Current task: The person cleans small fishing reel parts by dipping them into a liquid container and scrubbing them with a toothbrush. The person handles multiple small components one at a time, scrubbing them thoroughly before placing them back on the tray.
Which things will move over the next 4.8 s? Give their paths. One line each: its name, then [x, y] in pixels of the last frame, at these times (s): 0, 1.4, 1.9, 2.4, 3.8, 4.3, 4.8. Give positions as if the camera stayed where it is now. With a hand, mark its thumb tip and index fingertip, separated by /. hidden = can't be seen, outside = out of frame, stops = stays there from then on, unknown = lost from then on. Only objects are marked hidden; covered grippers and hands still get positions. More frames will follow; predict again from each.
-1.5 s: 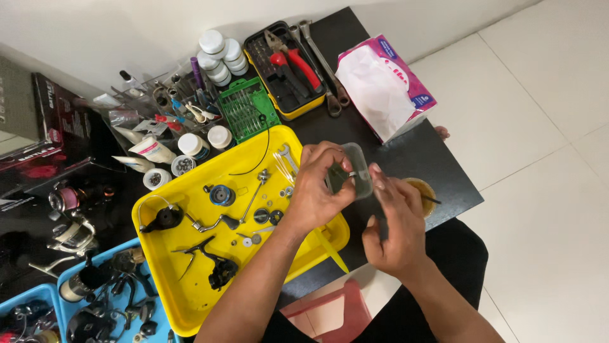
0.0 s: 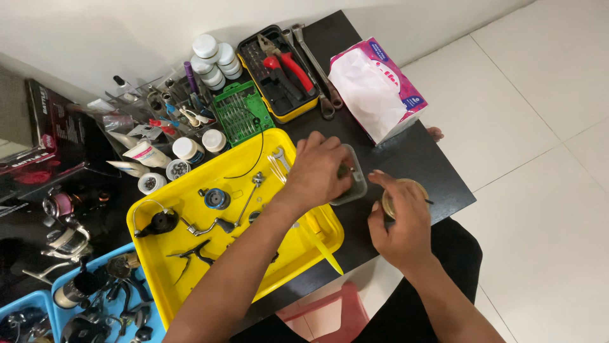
small silver bearing: [351, 171] [336, 171] stops
left hand: [350, 180]/[346, 167] [337, 181]/[331, 170] stops
right hand: [380, 202]/[374, 173] [360, 206]/[343, 171] [363, 204]/[344, 167] [365, 205]/[348, 167] [368, 209]/[348, 170] [370, 202]/[348, 166] [370, 205]/[350, 164]

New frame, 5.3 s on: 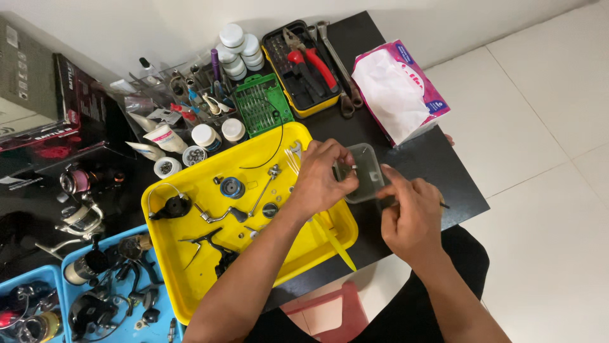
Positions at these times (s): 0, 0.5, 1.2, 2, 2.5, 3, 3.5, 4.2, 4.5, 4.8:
small silver bearing: [354, 167] [355, 169] [352, 169] [348, 162] [309, 175] hidden hidden hidden hidden hidden
left hand: [355, 177]/[350, 165] [355, 178]/[351, 166] [354, 179]/[349, 168] [347, 170]/[348, 163] [309, 174]/[309, 171] [239, 201]/[242, 194] [253, 219]/[255, 210] [285, 218]/[286, 212] [284, 213]/[283, 207] [330, 175]/[326, 160]
right hand: [397, 205]/[380, 166] [389, 201]/[380, 163] [380, 208]/[367, 168] [387, 205]/[378, 168] [315, 181]/[309, 168] [280, 187]/[278, 179] [290, 205]/[292, 199] [368, 173]/[372, 163] [371, 171]/[374, 159] [375, 176]/[380, 161]

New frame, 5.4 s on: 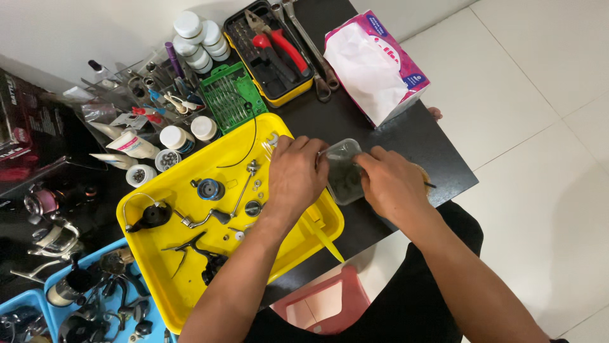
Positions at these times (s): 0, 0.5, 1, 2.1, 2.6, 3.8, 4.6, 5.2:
clear plastic tub: [344, 171] [355, 206] [348, 300] [338, 288] [342, 294] [340, 260] [336, 253] [341, 250]
left hand: [324, 159]/[325, 150] [325, 194]/[321, 182] [314, 319]/[328, 243] [312, 317]/[308, 246] [309, 315]/[313, 249] [319, 286]/[320, 221] [316, 271]/[317, 217] [319, 264]/[318, 209]
right hand: [362, 173]/[362, 162] [382, 198]/[369, 194] [370, 270]/[347, 275] [335, 268]/[339, 259] [339, 265]/[354, 263] [363, 261]/[378, 282] [362, 251]/[370, 266] [372, 242]/[379, 252]

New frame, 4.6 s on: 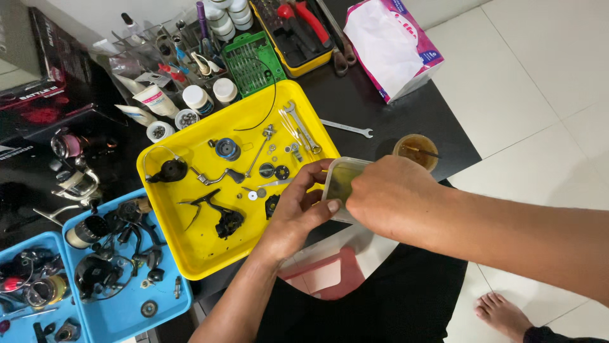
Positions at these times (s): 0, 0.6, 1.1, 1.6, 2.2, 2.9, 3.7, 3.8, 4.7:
clear plastic tub: [356, 191] [360, 188] [355, 173] [306, 165] [349, 115] [358, 126] stops
tiny metal reel part: hidden hidden hidden hidden hidden hidden [331, 143] [326, 143] [298, 157]
left hand: [336, 208]/[335, 166] [339, 201]/[336, 159] [328, 178]/[329, 149] [279, 175]/[278, 145] [327, 106]/[326, 95] [341, 110]/[344, 109] [329, 146]/[331, 144] [323, 148]/[327, 146] [296, 153]/[304, 158]
right hand: [375, 199]/[382, 213] [385, 192]/[391, 201] [386, 181]/[389, 176] [332, 163]/[333, 157] [370, 124]/[374, 117] [367, 134]/[373, 128] [334, 141]/[338, 142] [330, 142]/[334, 142] [325, 183]/[333, 182]

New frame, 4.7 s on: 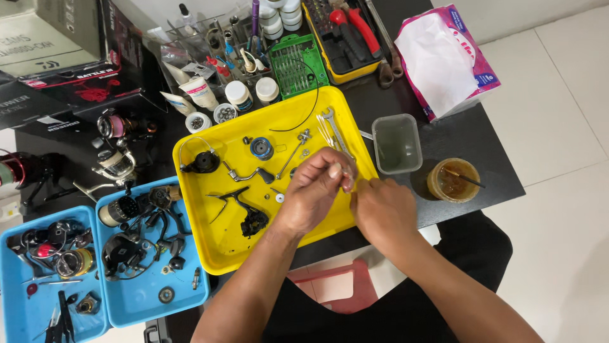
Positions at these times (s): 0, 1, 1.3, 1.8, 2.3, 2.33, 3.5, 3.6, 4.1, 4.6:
yellow-green toothbrush: [354, 197] [427, 158] [418, 172] [412, 178] [410, 186] [413, 185] [419, 188] [415, 182] [421, 180] [416, 177]
tiny metal reel part: [341, 171] [392, 137] [398, 138] [399, 146] [398, 152] stops
left hand: [340, 167]/[347, 173] [386, 134]/[394, 139] [394, 137]/[397, 143] [395, 143]/[398, 149] [394, 151]/[391, 159] stops
right hand: [356, 197]/[364, 197] [431, 174]/[432, 156] [423, 192]/[422, 164] [412, 197]/[413, 167] [413, 204]/[413, 176] [415, 206]/[416, 178] [423, 214]/[421, 180] [418, 207]/[416, 174] [428, 209]/[424, 176] [422, 203]/[417, 174]

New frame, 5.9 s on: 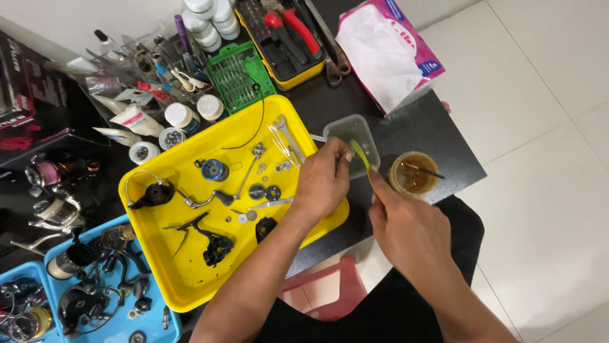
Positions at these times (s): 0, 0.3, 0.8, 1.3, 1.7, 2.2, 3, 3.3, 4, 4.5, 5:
yellow-green toothbrush: [370, 173] [371, 173] [371, 175] [370, 176] [375, 178] [377, 177] [374, 180] [375, 180] [372, 182] [370, 181] [377, 188]
right hand: [378, 205]/[370, 175] [379, 201]/[371, 173] [380, 205]/[372, 174] [378, 207]/[371, 174] [385, 209]/[375, 176] [385, 211]/[375, 179] [383, 213]/[374, 178] [382, 209]/[374, 174] [375, 206]/[371, 173] [375, 208]/[370, 175] [381, 218]/[377, 180]

